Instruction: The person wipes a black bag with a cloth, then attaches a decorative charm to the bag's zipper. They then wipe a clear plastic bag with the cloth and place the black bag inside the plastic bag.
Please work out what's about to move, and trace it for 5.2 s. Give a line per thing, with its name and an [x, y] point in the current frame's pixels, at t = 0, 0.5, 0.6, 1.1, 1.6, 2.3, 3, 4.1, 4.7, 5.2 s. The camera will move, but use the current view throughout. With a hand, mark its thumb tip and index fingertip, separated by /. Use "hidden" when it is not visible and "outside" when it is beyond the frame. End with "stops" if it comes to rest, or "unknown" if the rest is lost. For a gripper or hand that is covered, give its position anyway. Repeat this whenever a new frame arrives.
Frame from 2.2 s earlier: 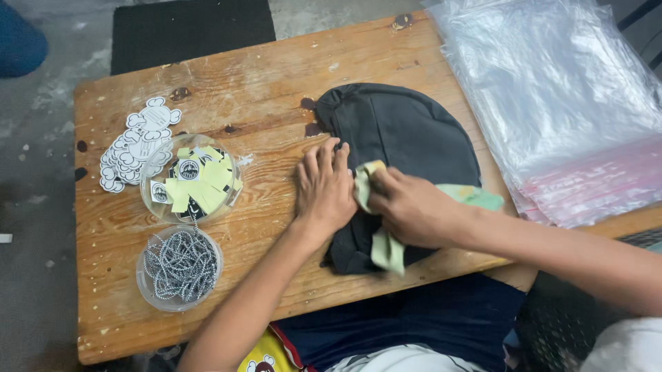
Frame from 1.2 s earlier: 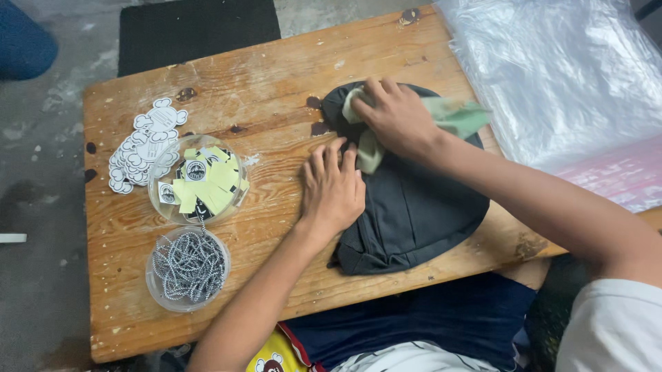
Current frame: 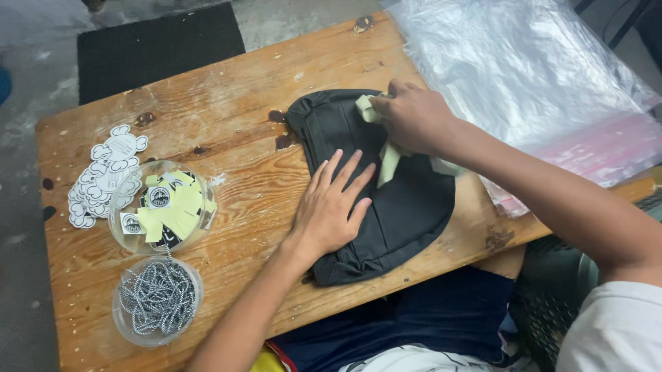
light green cloth: [391, 143] [490, 236] [476, 198] [448, 168] [465, 321] [369, 106] [399, 246] [525, 251] [483, 238] [428, 121]
left hand: [370, 201]/[375, 167] [370, 202]/[378, 168] [371, 202]/[379, 170] [372, 203]/[378, 171] [372, 202]/[379, 169] [368, 203]/[373, 165] [324, 184]/[325, 150] [417, 191]/[400, 184] [442, 169]/[426, 192] [426, 172]/[413, 194]
right hand: [389, 123]/[379, 109] [455, 207]/[450, 203] [454, 181]/[446, 163] [445, 147]/[443, 135] [433, 295]/[412, 284] [368, 90]/[353, 66] [377, 266]/[357, 255] [515, 238]/[481, 203] [470, 232]/[471, 186] [410, 92]/[413, 76]

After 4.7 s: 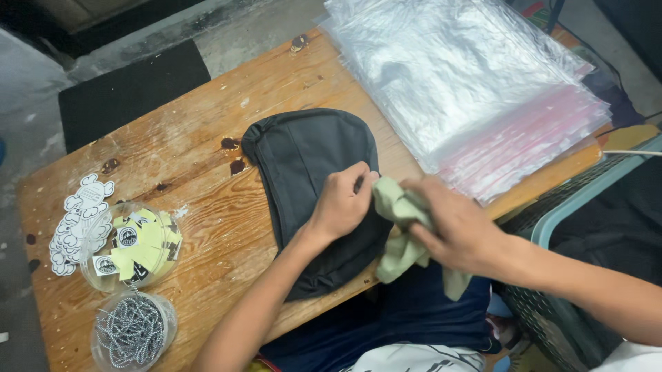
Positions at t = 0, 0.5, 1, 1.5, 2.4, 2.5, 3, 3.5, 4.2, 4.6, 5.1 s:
black zippered bag: [316, 196] [309, 197] [306, 197] [309, 208] [294, 201] [281, 184] [314, 202] [320, 203] stops
light green cloth: [409, 232] [364, 128] [404, 249] [397, 216] [365, 185] [366, 151] [424, 186] [487, 65] [475, 62] stops
silver ball chain: hidden hidden hidden hidden hidden hidden hidden hidden hidden [107, 306] [41, 241]
left hand: [373, 172]/[364, 194] [356, 177]/[352, 199] [359, 171]/[356, 193] [278, 178]/[290, 180] [162, 208]/[181, 204] [159, 218]/[176, 209] [328, 242]/[329, 207] [328, 232]/[325, 200] [58, 333]/[69, 314] [30, 336]/[52, 313] [52, 299]/[67, 282]
right hand: [411, 227]/[404, 182] [341, 102]/[343, 86] [390, 228]/[387, 193] [359, 240]/[340, 208] [269, 207]/[265, 173] [273, 187]/[272, 159] [356, 185]/[351, 167] [432, 50]/[472, 7] [148, 285]/[140, 275] [111, 296]/[107, 292] outside

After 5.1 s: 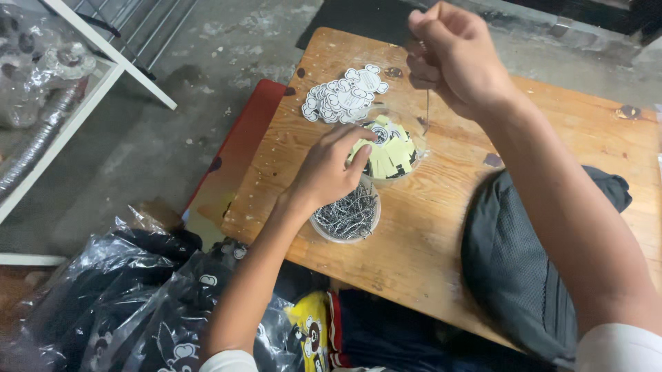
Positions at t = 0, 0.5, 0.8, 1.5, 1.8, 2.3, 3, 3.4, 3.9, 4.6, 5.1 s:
cartoon charm tag: [366, 82] [365, 80] [386, 79] [660, 262] [612, 281] [619, 289] [618, 292] [617, 292] [615, 292] [614, 292] [610, 289]
silver ball chain: [427, 106] [503, 175] [548, 216] [655, 311] [653, 313] [634, 313] [627, 301] [623, 299] [629, 302] [631, 301] [640, 301]
left hand: [369, 146]/[376, 141] [372, 137]/[385, 135] [390, 133]/[401, 132] outside [639, 332]/[638, 273] [640, 299]/[636, 280] [639, 306]/[635, 282] [637, 305]/[634, 281] [637, 308]/[631, 280] [635, 306]/[633, 281] [629, 297]/[626, 275]
right hand: [411, 16]/[431, 34] [376, 91]/[365, 56] [402, 79]/[407, 73] outside/[656, 265] outside [635, 306]/[629, 299] [629, 298]/[621, 293] [627, 300]/[618, 297] [631, 301]/[620, 298] [631, 303]/[620, 296] [647, 304]/[661, 280]

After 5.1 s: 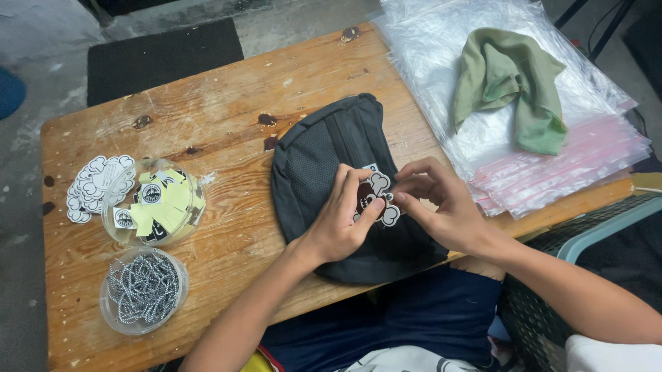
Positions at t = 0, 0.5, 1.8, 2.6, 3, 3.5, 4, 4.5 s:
cartoon charm tag: [376, 199] [377, 200] [377, 201] [377, 211] [386, 224] [388, 222] [373, 211] [368, 215]
silver ball chain: [392, 197] [392, 198] [392, 199] [409, 204] [414, 230] [418, 233] stops
left hand: [380, 202]/[375, 182] [380, 202]/[377, 183] [379, 203]/[377, 184] [368, 199]/[378, 187] [377, 220]/[384, 202] [413, 230]/[413, 225] [432, 230]/[432, 222] [424, 226]/[429, 225]
right hand: [397, 196]/[394, 170] [399, 196]/[394, 181] [398, 199]/[392, 184] [427, 188]/[423, 194] [433, 219]/[432, 212] [433, 240]/[442, 220] [438, 240]/[439, 237] [433, 249]/[442, 232]

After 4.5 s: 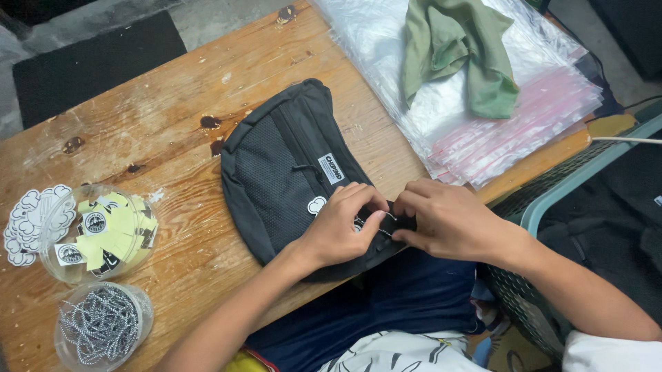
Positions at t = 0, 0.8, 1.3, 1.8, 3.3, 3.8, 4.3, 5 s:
silver ball chain: [382, 222] [375, 224] [373, 230] [375, 226] [374, 226] [374, 226] [373, 227] [370, 230]
right hand: [396, 234]/[403, 215] [391, 246]/[393, 240] [393, 245]/[393, 236] [397, 209]/[390, 197] [398, 201]/[394, 194] [401, 197]/[400, 193] [394, 203]/[390, 199] [390, 200]/[388, 201]

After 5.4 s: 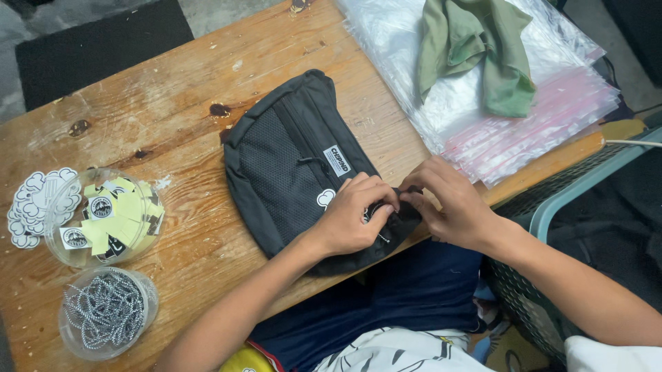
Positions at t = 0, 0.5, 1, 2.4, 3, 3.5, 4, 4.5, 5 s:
cartoon charm tag: [331, 203] [331, 203] [332, 204] [331, 203] [331, 204] [331, 203] [332, 203] [343, 210] [334, 205]
silver ball chain: [381, 224] [382, 224] [382, 220] [382, 222] [381, 224] [381, 223] [385, 224] [390, 222] [390, 207]
left hand: [394, 209]/[395, 209] [394, 209]/[394, 209] [391, 211]/[389, 212] [400, 214]/[393, 212] [393, 205]/[395, 202] [393, 205]/[397, 202] [385, 209]/[389, 195] [382, 230]/[380, 224] [383, 203]/[385, 203]
right hand: [405, 192]/[403, 189] [416, 202]/[407, 196] [416, 198]/[408, 192] [406, 200]/[400, 195] [402, 212]/[417, 191] [406, 217]/[402, 216] [413, 214]/[419, 219] [419, 199]/[417, 209] [404, 202]/[397, 195]

